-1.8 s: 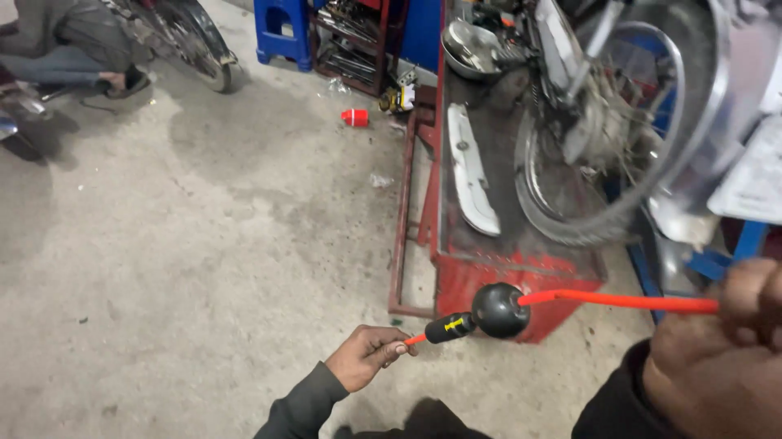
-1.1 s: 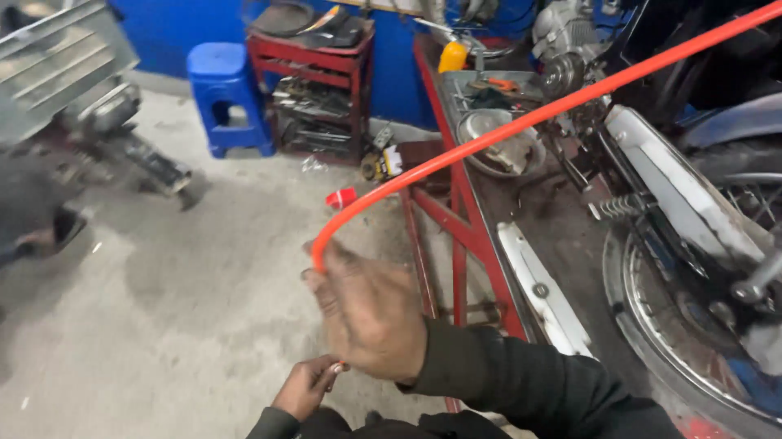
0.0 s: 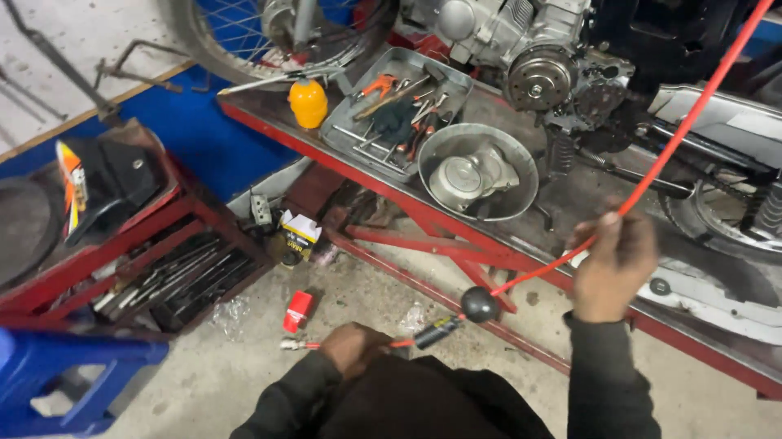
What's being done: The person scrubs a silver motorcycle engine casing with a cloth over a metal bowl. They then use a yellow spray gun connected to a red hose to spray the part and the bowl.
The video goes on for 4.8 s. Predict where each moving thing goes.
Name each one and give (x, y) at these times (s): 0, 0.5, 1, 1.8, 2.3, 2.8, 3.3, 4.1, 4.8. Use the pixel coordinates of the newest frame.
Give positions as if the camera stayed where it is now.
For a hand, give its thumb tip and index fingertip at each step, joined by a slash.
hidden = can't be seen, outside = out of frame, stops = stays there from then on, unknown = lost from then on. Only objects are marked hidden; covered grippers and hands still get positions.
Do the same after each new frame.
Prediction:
red air hose with black ball stopper: (513, 283) (522, 239) (422, 168) (365, 49) (328, 38) (384, 75) (466, 149) (539, 301) (538, 296)
yellow spray gun: (308, 98) (308, 98) (308, 98) (308, 98) (301, 95) (298, 152) (450, 335) outside hidden
left hand: (384, 352)/(394, 347) (410, 283)/(400, 276) (304, 145)/(309, 125) (272, 131)/(297, 108) (228, 110)/(250, 91) (294, 175)/(319, 158) (378, 328)/(394, 312) outside outside
right hand: (614, 213)/(606, 207) (393, 275)/(408, 247) (378, 176)/(389, 179) (361, 145)/(359, 145) (334, 100)/(344, 88) (345, 174)/(348, 175) (469, 385)/(481, 375) outside outside

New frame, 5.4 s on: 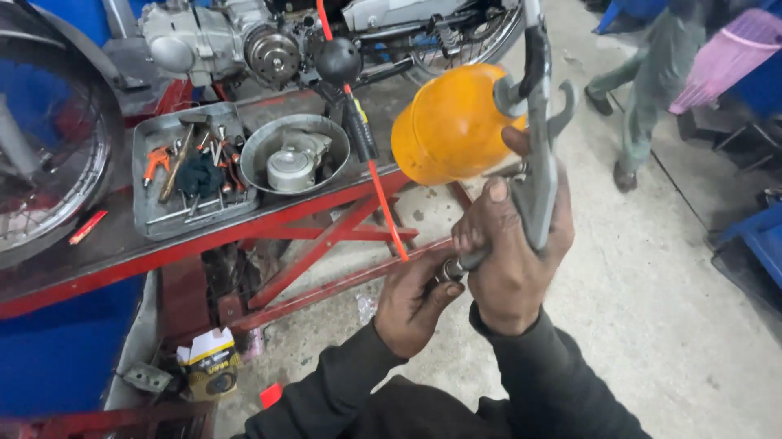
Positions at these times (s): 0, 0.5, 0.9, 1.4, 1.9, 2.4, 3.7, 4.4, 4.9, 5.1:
red air hose with black ball stopper: (358, 122) (394, 133) (415, 213) (366, 273) (301, 292) (291, 185) (291, 153) (298, 193) (255, 303) (256, 289)
yellow spray gun: (483, 119) (545, 166) (548, 277) (487, 264) (411, 204) (319, 143) (221, 105) (258, 188) (189, 285) (153, 303)
silver engine casing: (296, 163) (296, 163) (296, 163) (296, 163) (296, 163) (296, 163) (295, 160) (285, 153) (282, 138) (289, 117)
left hand: (455, 286)/(464, 248) (340, 111)/(353, 53) (379, 61)/(342, 60) (384, 277)/(364, 295) (293, 299)/(277, 292) (280, 171)/(258, 178) (299, 161)/(290, 171) (272, 163)/(274, 165) (262, 155)/(259, 156) (279, 138)/(274, 140)
right hand: (498, 183)/(507, 133) (554, 232)/(557, 200) (586, 322)/(586, 299) (550, 318)/(538, 306) (510, 276)/(509, 264) (445, 262)/(446, 247) (369, 255)/(379, 232) (419, 311)/(423, 284) (427, 343)/(415, 330) (418, 360)/(410, 335)

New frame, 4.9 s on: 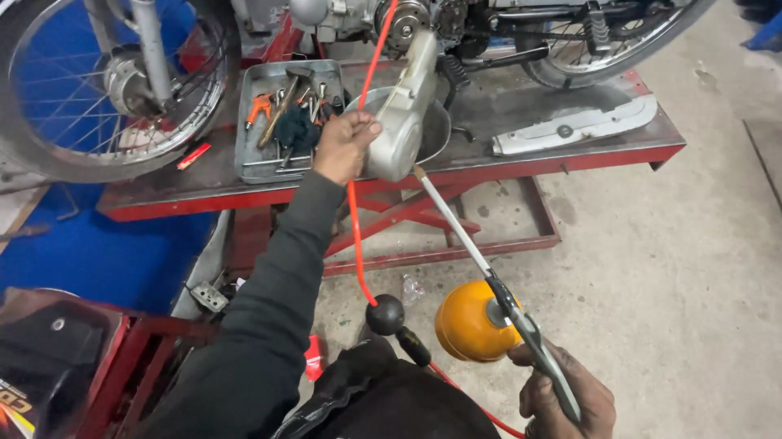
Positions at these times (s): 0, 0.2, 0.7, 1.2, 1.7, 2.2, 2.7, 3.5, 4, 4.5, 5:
red air hose with black ball stopper: (362, 278) (363, 264) (341, 251) (310, 253) (306, 247) (325, 240) (325, 236) (294, 231) (337, 201) (374, 181) (385, 162)
yellow spray gun: (491, 317) (480, 321) (426, 337) (411, 346) (437, 338) (411, 342) (394, 344) (431, 292) (459, 234) (505, 204) (509, 184)
silver engine casing: (403, 112) (419, 92) (470, 109) (469, 149) (446, 146) (456, 140) (458, 131) (393, 138) (410, 133) (406, 150) (405, 143)
left hand: (379, 126)/(375, 126) (400, 112)/(394, 113) (439, 127)/(435, 121) (432, 149)/(429, 144) (407, 120)/(407, 125) (417, 111)/(410, 115) (414, 101)/(411, 107) (376, 124)/(379, 125) (378, 132)/(383, 123) (375, 141)/(381, 144) (383, 117)/(404, 109)
right hand: (539, 371)/(518, 350) (524, 386)/(512, 354) (437, 410)/(470, 375) (421, 405)/(457, 384) (449, 393)/(487, 373) (413, 400)/(450, 371) (405, 395)/(433, 363) (440, 355)/(469, 335) (479, 284)/(499, 260) (533, 250)/(548, 228) (543, 226)/(557, 206)

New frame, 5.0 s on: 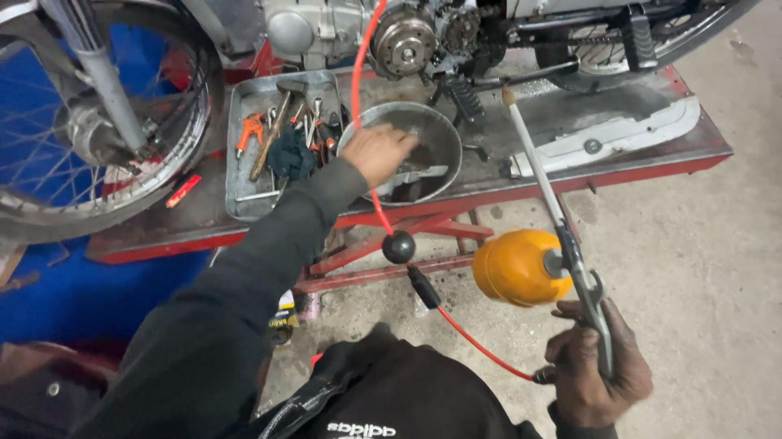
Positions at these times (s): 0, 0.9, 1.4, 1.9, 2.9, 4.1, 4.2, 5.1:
red air hose with black ball stopper: (391, 234) (495, 107) (538, 165) (585, 166) (534, 174) (488, 209) (486, 211) (513, 270)
yellow spray gun: (542, 266) (450, 227) (456, 283) (495, 319) (561, 275) (652, 369) (645, 381) (614, 329)
silver engine casing: (413, 176) (373, 126) (370, 129) (371, 154) (380, 150) (402, 177) stops
left hand: (387, 151)/(411, 140) (350, 150)/(340, 123) (325, 141)/(318, 120) (348, 172)/(326, 142) (352, 154)/(341, 159) unknown
right hand: (588, 331)/(604, 297) (468, 294)/(490, 257) (470, 334)/(487, 295) (519, 361)/(524, 310) (624, 365)/(643, 309) outside outside (618, 366)/(623, 353)

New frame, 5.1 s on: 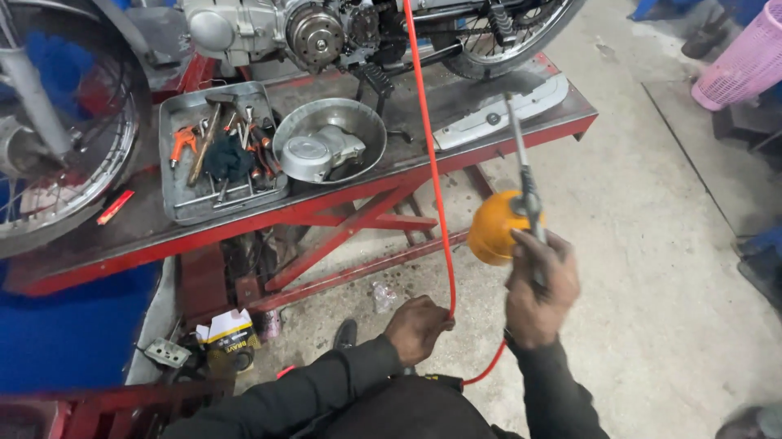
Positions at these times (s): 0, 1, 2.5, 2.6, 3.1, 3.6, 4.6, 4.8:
red air hose with black ball stopper: (442, 219) (472, 270) hidden (488, 299) (345, 301) (256, 232) (262, 206) (271, 223)
yellow spray gun: (511, 222) (496, 279) (645, 377) (641, 357) (534, 236) (424, 198) (395, 236) (407, 260)
silver engine casing: (321, 152) (321, 152) (321, 152) (321, 152) (321, 152) (306, 138) (310, 107) (326, 125)
left hand: (450, 323)/(447, 329) (491, 254)/(487, 244) unknown
right hand: (520, 251)/(519, 237) (476, 310)/(485, 307) (597, 424)/(624, 427) (601, 407)/(626, 409) (539, 283)/(554, 282) (449, 237)/(477, 214) (423, 256)/(422, 247) (438, 283)/(445, 263)

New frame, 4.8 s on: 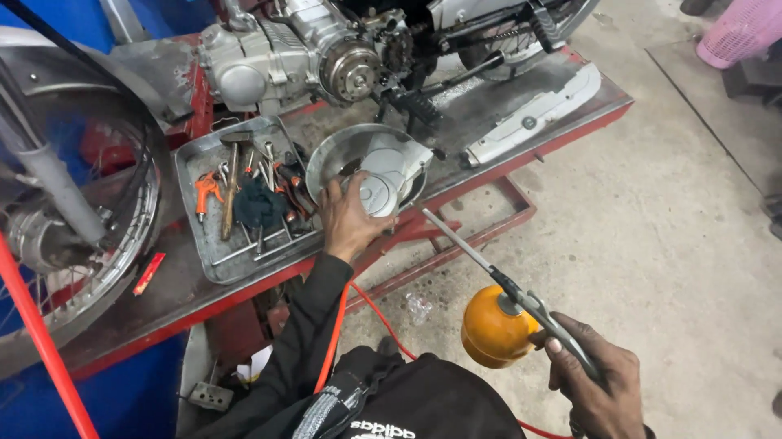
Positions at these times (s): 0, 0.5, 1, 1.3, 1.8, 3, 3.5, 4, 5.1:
red air hose with black ball stopper: (346, 293) (392, 327) (429, 343) (427, 327) (409, 320) (373, 322) (365, 328) (364, 325) (328, 335)
yellow spray gun: (505, 317) (584, 361) (634, 367) (638, 380) (577, 381) (568, 364) (561, 345) (560, 339) (555, 307)
silver engine casing: (390, 177) (439, 190) (496, 222) (474, 203) (453, 217) (442, 196) (408, 207) (408, 219) (388, 201)
left hand: (396, 217)/(365, 175) (435, 244)/(418, 193) (470, 275)/(482, 230) (462, 223)/(449, 199) (412, 200)/(448, 214) (425, 214)/(416, 181) (386, 198)/(389, 189) (370, 197)/(397, 204) (368, 212)/(372, 182)
right hand: (551, 345)/(548, 316) (632, 397)/(633, 359) (692, 403)/(691, 367) (698, 433)/(697, 390) (649, 417)/(638, 379) (635, 386)/(616, 345) (606, 374)/(600, 332) (603, 362)/(604, 327) (603, 314)/(593, 285)

